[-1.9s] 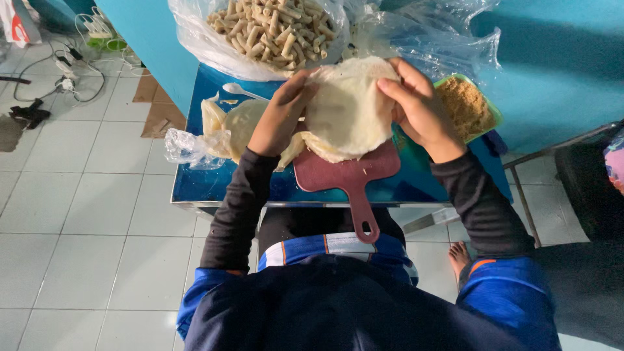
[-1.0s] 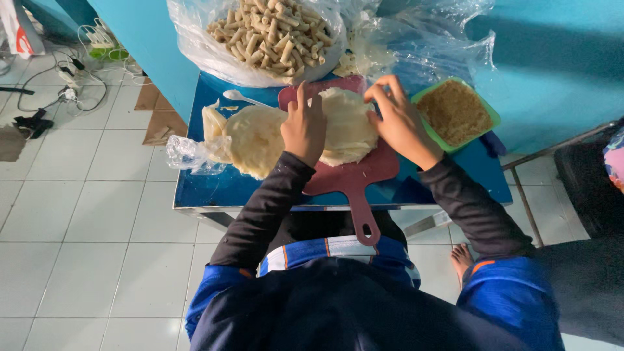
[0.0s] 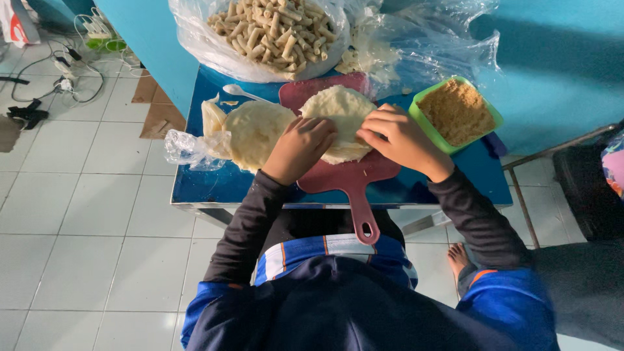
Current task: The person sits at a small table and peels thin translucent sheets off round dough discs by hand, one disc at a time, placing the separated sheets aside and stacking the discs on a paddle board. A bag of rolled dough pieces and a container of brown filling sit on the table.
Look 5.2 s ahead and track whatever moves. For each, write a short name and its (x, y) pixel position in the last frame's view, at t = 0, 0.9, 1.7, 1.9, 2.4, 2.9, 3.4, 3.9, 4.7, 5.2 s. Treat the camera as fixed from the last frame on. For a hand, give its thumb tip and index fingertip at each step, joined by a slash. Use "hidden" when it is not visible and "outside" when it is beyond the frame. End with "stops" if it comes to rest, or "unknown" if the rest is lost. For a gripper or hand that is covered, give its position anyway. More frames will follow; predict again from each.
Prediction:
thick stack of round dough wrappers: (258, 135) (268, 133) (299, 115) (328, 123) (346, 135) (348, 141) (350, 143) (349, 152) (336, 155) (342, 158)
thin round dough sheet: hidden hidden hidden hidden hidden hidden (350, 143) (350, 146) (338, 135) (344, 133)
left hand: (334, 138)/(333, 130) (265, 126)/(237, 98) (270, 125)/(280, 109) (296, 128)/(310, 111) (333, 171)/(345, 154) (345, 187)/(352, 162) (353, 190)/(355, 166) (345, 179)/(350, 166) (338, 175)/(338, 158) (329, 169)/(334, 158)
right hand: (358, 135)/(362, 132) (335, 145)/(330, 102) (353, 156)/(335, 120) (353, 152)/(347, 125) (378, 123)/(408, 78) (367, 180)/(370, 175) (374, 177)/(375, 170) (372, 172)/(376, 157) (358, 152)/(351, 141) (356, 133)/(367, 126)

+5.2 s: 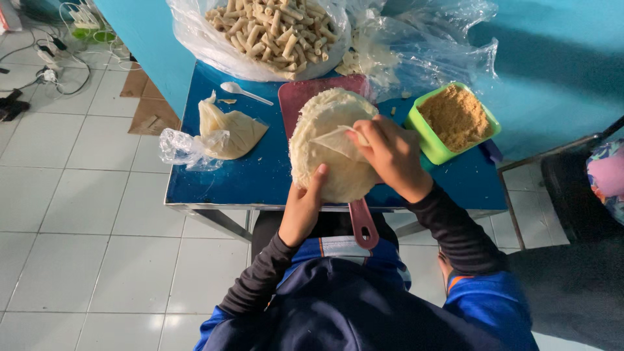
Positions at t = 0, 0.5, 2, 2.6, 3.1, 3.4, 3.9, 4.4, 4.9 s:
thick stack of round dough wrappers: (335, 159) (324, 174) (257, 167) (288, 165) (305, 154) (306, 152) (311, 155) stops
thin round dough sheet: (338, 135) (382, 114) (337, 122) stops
left hand: (321, 170)/(326, 159) (297, 175)/(303, 160) (229, 181)/(225, 162) (256, 170)/(263, 154) (282, 186)/(291, 157) (303, 195)/(298, 167) (317, 200)/(301, 166) stops
right hand: (349, 134)/(360, 127) (398, 82)/(394, 81) (334, 142)/(337, 138) (343, 152)/(324, 126) (323, 198)/(319, 179) (331, 187)/(328, 176) (335, 189)/(329, 181) (337, 192)/(336, 186) (339, 200)/(338, 190)

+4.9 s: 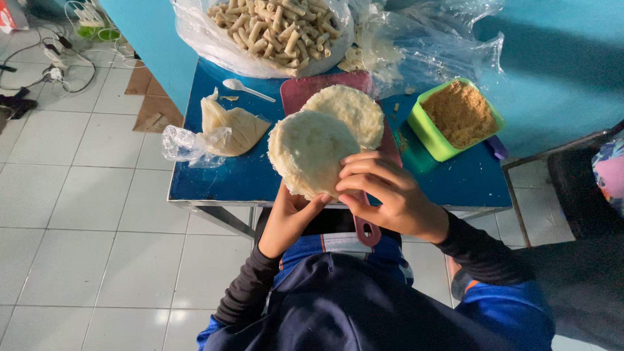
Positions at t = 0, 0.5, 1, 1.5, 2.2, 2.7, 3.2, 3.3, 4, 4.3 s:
thick stack of round dough wrappers: (315, 155) (314, 156) (318, 160) (323, 163) (332, 166) (326, 167) (332, 174) (334, 175) (336, 183) (337, 182)
thin round dough sheet: hidden hidden (318, 156) (323, 158) (333, 157) (328, 150) (335, 147) (338, 142) (340, 151) (355, 148)
left hand: (324, 197)/(308, 163) (329, 197)/(312, 162) (328, 197)/(316, 169) (332, 196)/(327, 178) (331, 193)/(328, 171) (324, 185)/(320, 166) (322, 183)/(320, 167) (325, 186)/(321, 167) (321, 181)/(320, 164) (320, 183)/(317, 166)
right hand: (342, 197)/(341, 188) (340, 193)/(342, 186) (344, 181)/(343, 174) (337, 190)/(337, 184) (338, 183)/(335, 173) (356, 165)/(339, 146) (336, 164)/(338, 153) (347, 155)/(352, 144) (328, 181)/(338, 157) (361, 136)/(373, 133)

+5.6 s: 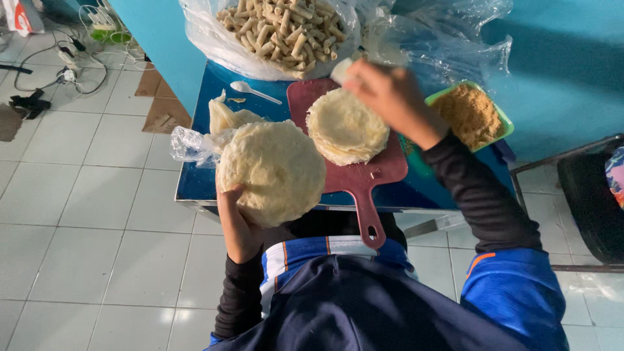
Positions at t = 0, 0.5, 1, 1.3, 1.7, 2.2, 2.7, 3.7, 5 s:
thick stack of round dough wrappers: (271, 173) (277, 166) (310, 163) (315, 160) (318, 158) (318, 159) (319, 161) (318, 164) (323, 176)
thin round dough sheet: (346, 72) (351, 120) stops
left hand: (244, 192)/(232, 166) (273, 192)/(251, 170) (280, 184)/(295, 155) (300, 192)/(299, 161) (317, 199)/(304, 168) (319, 201)/(306, 172) (320, 202)/(308, 173) (319, 202)/(305, 174) (323, 195)/(299, 170)
right hand: (350, 86)/(356, 78) (358, 143)/(357, 138) (331, 201)/(330, 183) (330, 195)/(330, 185) (329, 200)/(335, 185) (333, 199)/(336, 184) (333, 195)/(332, 183) (337, 185)/(336, 177) (347, 174)/(343, 163)

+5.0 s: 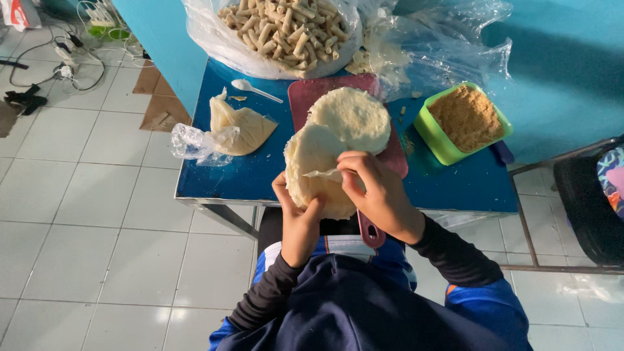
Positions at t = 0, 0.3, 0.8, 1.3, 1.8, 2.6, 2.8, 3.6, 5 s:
thick stack of round dough wrappers: (321, 176) (321, 181) (334, 194) (320, 193) (270, 171) (279, 179) (285, 177) (300, 168) (306, 172)
thin round dough sheet: (321, 154) (323, 160) (332, 160) (394, 121) (369, 55) (348, 123) stops
left hand: (321, 196)/(297, 170) (318, 190)/(304, 162) (317, 200)/(315, 169) (281, 202)/(288, 168) (237, 191)/(238, 156) (253, 198)/(248, 170) (262, 193)/(254, 163) (284, 196)/(286, 158) (316, 212)/(299, 173)
right hand: (345, 175)/(341, 164) (330, 188)/(319, 169) (329, 176)/(337, 167) (402, 92)/(414, 92) (371, 57)/(378, 53) (347, 142)/(348, 137) (344, 147)/(347, 141) (327, 208)/(321, 194) (328, 188)/(327, 179)

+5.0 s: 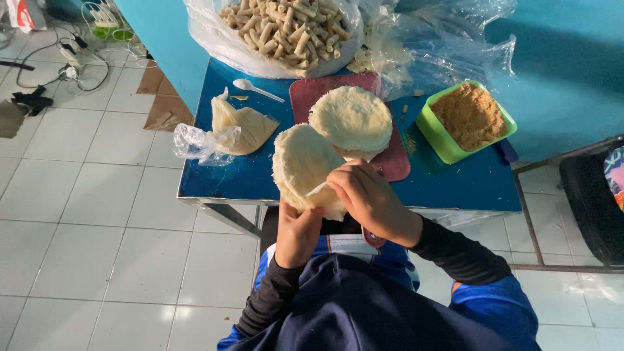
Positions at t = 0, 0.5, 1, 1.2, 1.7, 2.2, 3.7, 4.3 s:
thick stack of round dough wrappers: (309, 171) (309, 169) (316, 172) (321, 175) (330, 189) (336, 198) (341, 200) (280, 200)
thin round dough sheet: (310, 165) (310, 161) (315, 159) (320, 155) (327, 164) (330, 169) (373, 146) (397, 100)
left hand: (320, 211)/(303, 172) (305, 194)/(305, 172) (317, 199)/(313, 175) (320, 193)/(316, 171) (320, 196)/(313, 168) (303, 193)/(314, 169) (314, 221)/(311, 209) (272, 220)/(252, 210)
right hand: (331, 187)/(330, 178) (331, 202)/(319, 189) (326, 184)/(327, 167) (342, 161)/(341, 154) (339, 175)/(331, 170) (333, 198)/(335, 185) (384, 109)/(394, 104) (383, 53)/(391, 56)

